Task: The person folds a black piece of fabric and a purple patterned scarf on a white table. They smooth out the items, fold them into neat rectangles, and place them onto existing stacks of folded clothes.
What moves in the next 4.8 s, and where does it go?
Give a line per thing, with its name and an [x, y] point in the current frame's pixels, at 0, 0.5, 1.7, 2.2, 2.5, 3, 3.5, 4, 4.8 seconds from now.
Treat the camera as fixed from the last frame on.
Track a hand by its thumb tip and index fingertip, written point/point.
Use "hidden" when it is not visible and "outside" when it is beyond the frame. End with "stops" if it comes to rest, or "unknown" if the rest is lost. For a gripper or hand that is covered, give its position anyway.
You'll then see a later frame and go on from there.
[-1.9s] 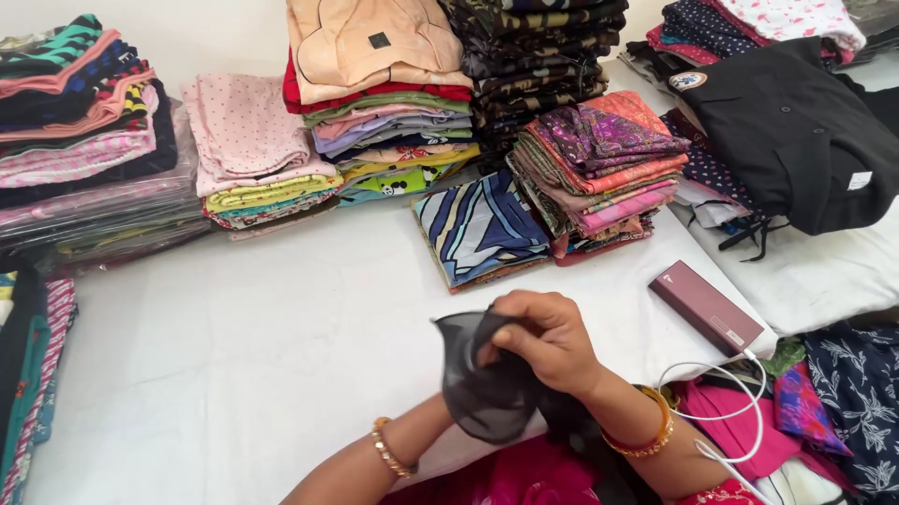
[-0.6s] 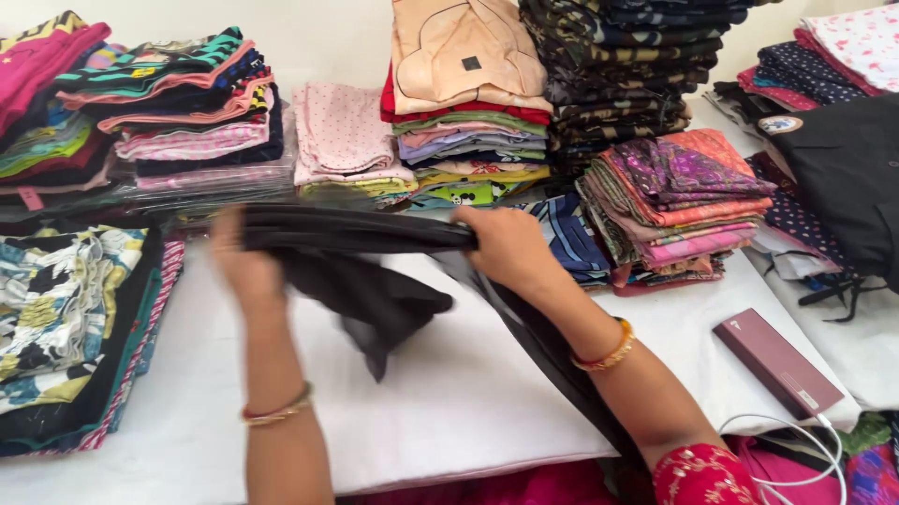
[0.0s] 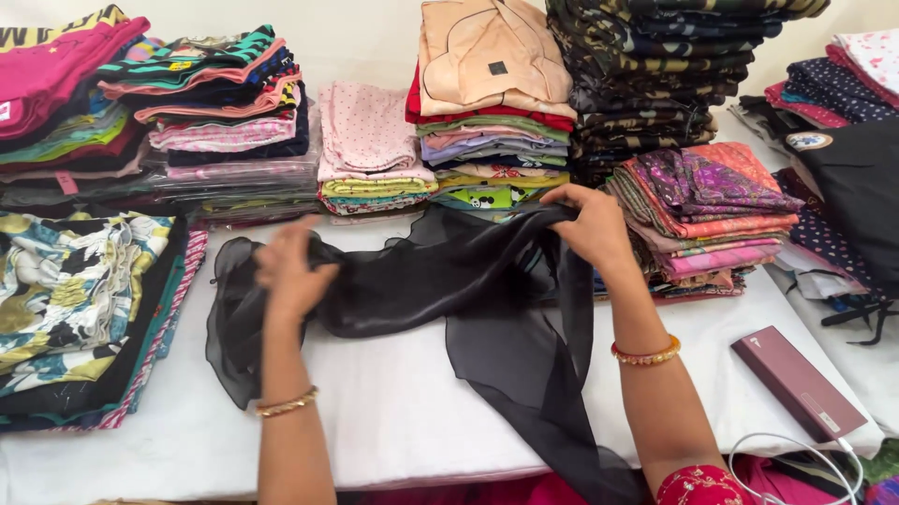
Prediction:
sheer black fabric: [442, 281] [431, 286] [399, 255] [419, 269] [440, 270] [425, 301] [450, 263] [439, 284] [419, 305]
left hand: [326, 271]/[305, 216] [434, 256]/[430, 238] [128, 269]/[125, 264] [502, 330]/[507, 325] [492, 352]/[490, 342] [506, 399]/[506, 387] [497, 379]/[497, 370] [260, 239]/[254, 243] [340, 296]/[340, 269]
right hand: [548, 220]/[546, 198] [503, 264]/[478, 225] [550, 286]/[556, 283] [517, 331]/[524, 323] [522, 304]/[520, 296] [419, 276]/[418, 266] [494, 184]/[493, 172] [621, 223]/[620, 221] [514, 247]/[514, 237]

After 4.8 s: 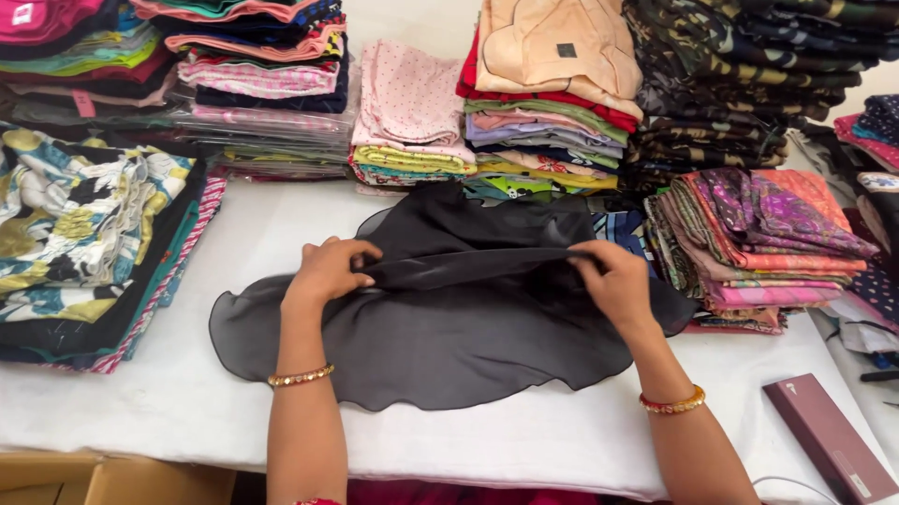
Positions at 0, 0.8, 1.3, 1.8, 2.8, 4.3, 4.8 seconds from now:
sheer black fabric: [457, 306] [442, 302] [439, 303] [442, 310] [470, 309] [409, 274] [376, 277]
blue geometric patterned scarf: [618, 231] [618, 231] [618, 231] [618, 231] hidden hidden [537, 286]
left hand: [372, 282]/[375, 253] [243, 210]/[246, 211] [306, 214]/[310, 225] [409, 266]/[411, 225] [346, 172]/[346, 158] [479, 345]/[496, 300] [463, 330]/[473, 293]
right hand: [570, 261]/[572, 251] [615, 263]/[618, 254] [557, 274]/[563, 263] [569, 312]/[565, 307] [640, 208]/[644, 187] [599, 276]/[601, 245] [582, 285]/[577, 266]

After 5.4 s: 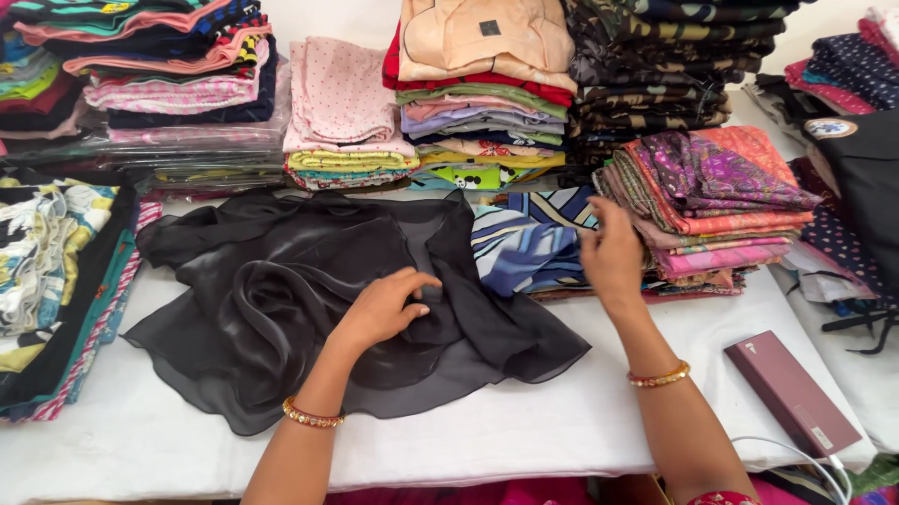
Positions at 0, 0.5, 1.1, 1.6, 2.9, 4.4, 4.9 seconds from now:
blue geometric patterned scarf: [527, 250] [555, 246] [551, 239] [557, 246] [549, 227] stops
left hand: [427, 313]/[437, 290] [500, 238]/[506, 238] [543, 190]/[542, 186] [547, 202]/[555, 187] [466, 299]/[479, 282] [465, 286]/[477, 274] [496, 282]/[501, 275]
right hand: [576, 235]/[577, 214] [599, 224]/[598, 205] [565, 257]/[558, 257] [586, 272]/[574, 262] [513, 301]/[519, 294] [530, 265]/[532, 248] [523, 269]/[526, 253]

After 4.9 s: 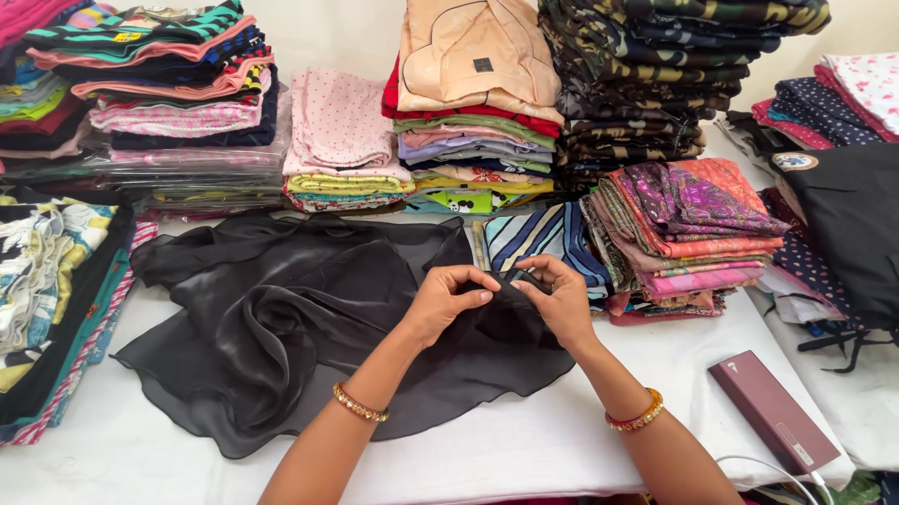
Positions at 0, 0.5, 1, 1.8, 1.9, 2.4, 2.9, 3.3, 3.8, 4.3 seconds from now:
left hand: [490, 296]/[495, 289] [496, 304]/[508, 291] [512, 308]/[513, 286] [516, 307]/[513, 290] [513, 306]/[508, 291] [502, 296]/[483, 287] [500, 286]/[486, 293] [502, 289]/[488, 294] [499, 290]/[495, 285] [497, 287]/[488, 292]
right hand: [516, 284]/[518, 269] [514, 293]/[515, 271] [509, 300]/[516, 271] [515, 297]/[521, 267] [515, 300]/[520, 267] [503, 313]/[507, 261] [495, 306]/[509, 260] [500, 300]/[514, 251] [511, 293]/[523, 259] [511, 295]/[517, 265]

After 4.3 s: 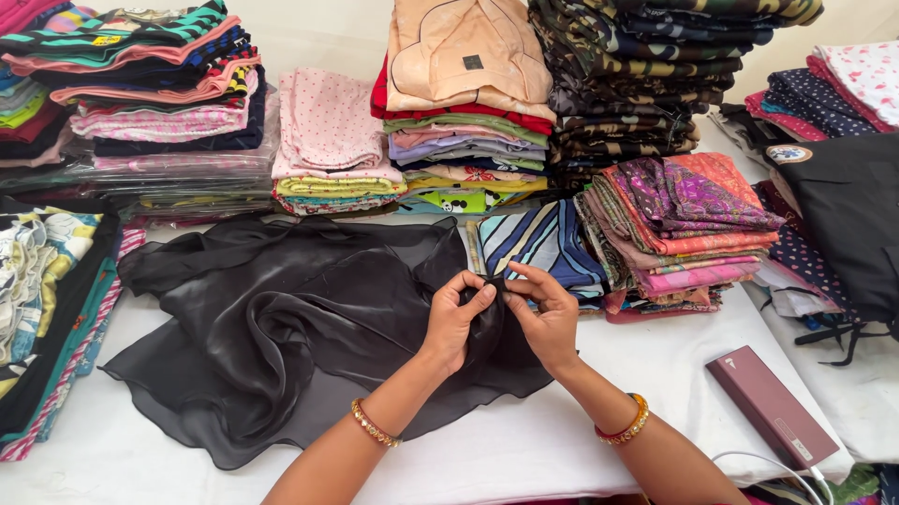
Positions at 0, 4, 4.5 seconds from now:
sheer black fabric: [330, 330] [345, 215] [444, 319]
left hand: [493, 288]/[484, 293] outside [45, 476]/[60, 448]

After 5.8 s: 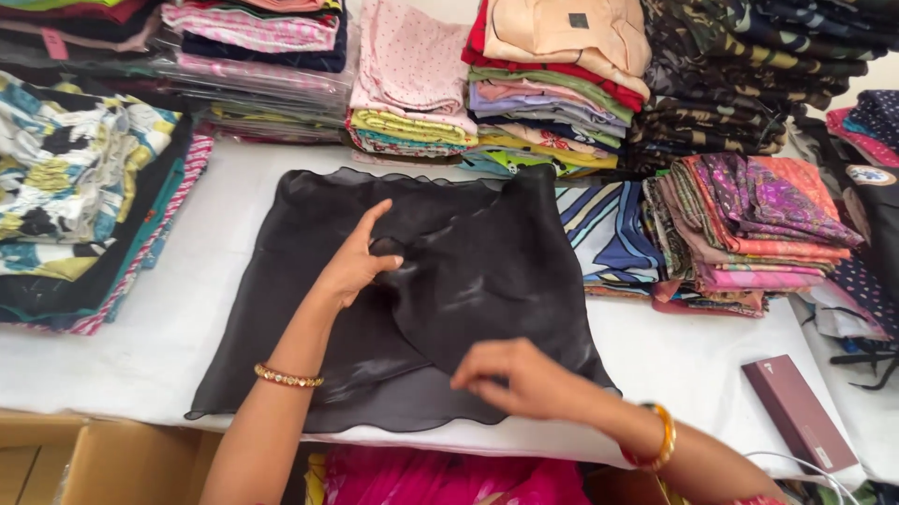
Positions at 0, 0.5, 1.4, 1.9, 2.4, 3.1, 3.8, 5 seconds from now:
sheer black fabric: [414, 302] [436, 313] [460, 313] [451, 311] [430, 307] [405, 309] [393, 314] [415, 304]
left hand: [402, 252]/[392, 202] [595, 155]/[631, 126] [666, 174]/[700, 154] [624, 195]/[657, 163] [354, 248]/[368, 205] [274, 254]/[260, 219] [262, 255]/[238, 207] [319, 176]/[286, 145]
right hand: [475, 379]/[460, 375] [562, 337]/[548, 312] [590, 345]/[581, 337] [606, 386]/[588, 371] [584, 368]/[579, 361] [513, 330]/[508, 320] [518, 327]/[516, 283] [505, 195]/[519, 155]

